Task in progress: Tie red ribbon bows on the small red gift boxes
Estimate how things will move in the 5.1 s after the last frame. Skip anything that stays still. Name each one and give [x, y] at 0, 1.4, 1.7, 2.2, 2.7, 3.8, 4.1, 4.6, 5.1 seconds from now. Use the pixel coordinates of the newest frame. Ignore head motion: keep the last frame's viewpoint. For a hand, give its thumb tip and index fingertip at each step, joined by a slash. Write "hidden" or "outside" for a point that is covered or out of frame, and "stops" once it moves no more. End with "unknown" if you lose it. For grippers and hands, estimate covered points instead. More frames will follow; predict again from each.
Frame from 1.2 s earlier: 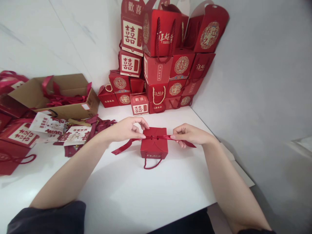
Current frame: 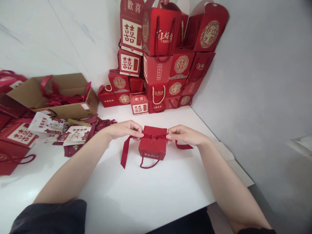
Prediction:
left hand: [144, 137]/[137, 140] [153, 134]/[155, 132] [152, 136]/[155, 132] [153, 141]/[155, 133] [153, 141]/[153, 136] [152, 139]/[153, 133] [149, 136]/[151, 130] [153, 139]/[155, 132] [154, 141]/[157, 133]
right hand: [167, 137]/[170, 143] [166, 137]/[167, 142] [169, 138]/[171, 142] [161, 134]/[153, 134] [157, 135]/[151, 134] [164, 137]/[165, 142] [172, 136]/[171, 143] [169, 136]/[171, 140] [159, 133]/[149, 135]

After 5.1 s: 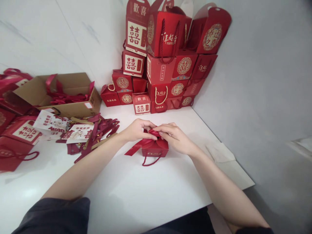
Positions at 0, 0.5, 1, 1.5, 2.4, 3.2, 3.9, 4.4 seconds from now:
left hand: [157, 140]/[159, 132] [157, 140]/[157, 132] [156, 141]/[157, 134] [156, 135]/[152, 131] [155, 128]/[153, 131] [153, 134]/[157, 132] [154, 135]/[156, 137] [156, 137]/[157, 140]
right hand: [162, 132]/[152, 134] [167, 134]/[164, 137] [157, 133]/[149, 131] [157, 130]/[157, 131] [162, 134]/[158, 137] [163, 136]/[158, 137] [159, 135]/[158, 136] [161, 137]/[159, 138]

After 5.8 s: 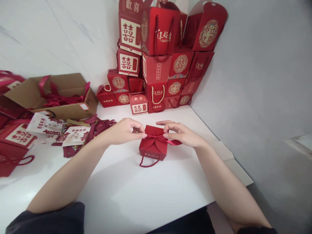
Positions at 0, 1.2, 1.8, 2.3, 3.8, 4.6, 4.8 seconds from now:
red satin ribbon: [156, 138] [154, 137] [154, 136] [152, 134] [153, 132] [154, 132] [156, 132]
left hand: [147, 136]/[143, 139] [137, 138]/[146, 142] [146, 133]/[143, 135] [149, 125]/[137, 131] [150, 128]/[143, 136] stops
right hand: [164, 136]/[167, 138] [164, 134]/[165, 136] [163, 132]/[165, 137] [162, 133]/[165, 141] [165, 135]/[160, 134] [164, 132]/[163, 134] [165, 127]/[169, 134]

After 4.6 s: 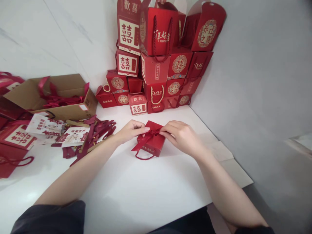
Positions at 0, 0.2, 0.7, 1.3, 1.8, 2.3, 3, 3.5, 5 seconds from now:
left hand: [150, 129]/[142, 136] [150, 130]/[141, 136] [153, 131]/[141, 134] [151, 139]/[141, 137] [148, 131]/[138, 136] [144, 130]/[137, 135] [149, 133]/[138, 138] [150, 139]/[144, 139] [144, 147]/[129, 151]
right hand: [163, 132]/[163, 134] [164, 128]/[169, 135] [178, 154]/[183, 155] [164, 134]/[168, 139] [165, 133]/[170, 139] [166, 131]/[170, 137] [148, 157]/[140, 150] [168, 144]/[163, 142] [163, 135]/[165, 136]

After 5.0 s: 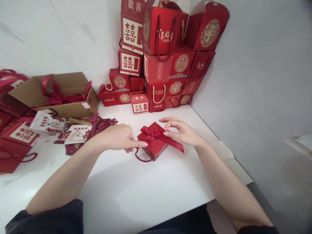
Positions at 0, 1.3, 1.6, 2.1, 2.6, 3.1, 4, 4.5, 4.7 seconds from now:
small red gift box with cord handle: [154, 141] [156, 142] [156, 135] [148, 138] [149, 139] stops
left hand: [146, 145]/[131, 149] [146, 138]/[147, 127] [148, 135]/[143, 137] [150, 132]/[135, 130] [150, 134]/[135, 131] [151, 134]/[136, 132] [153, 137]/[135, 132] [149, 139]/[134, 133] [144, 139]/[133, 136]
right hand: [165, 133]/[166, 134] [166, 136]/[162, 137] [141, 158]/[140, 153] [157, 154]/[147, 152] [167, 134]/[171, 130] [165, 131]/[173, 139] [176, 137]/[174, 138] [158, 129]/[161, 135] [160, 128]/[164, 135]

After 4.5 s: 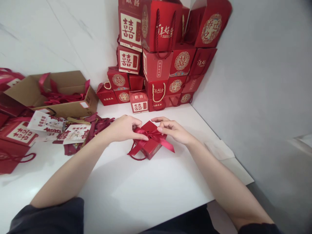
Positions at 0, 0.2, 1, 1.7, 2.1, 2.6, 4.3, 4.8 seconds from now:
left hand: [148, 139]/[133, 132] [143, 139]/[132, 136] [139, 138]/[130, 137] [147, 137]/[134, 141] [148, 135]/[131, 139] [147, 135]/[131, 137] unknown
right hand: [158, 129]/[161, 135] [160, 128]/[164, 135] [162, 130]/[166, 137] [166, 126]/[170, 140] [161, 133]/[167, 141] [160, 147]/[165, 153] [163, 139]/[161, 140] [162, 140]/[160, 142]

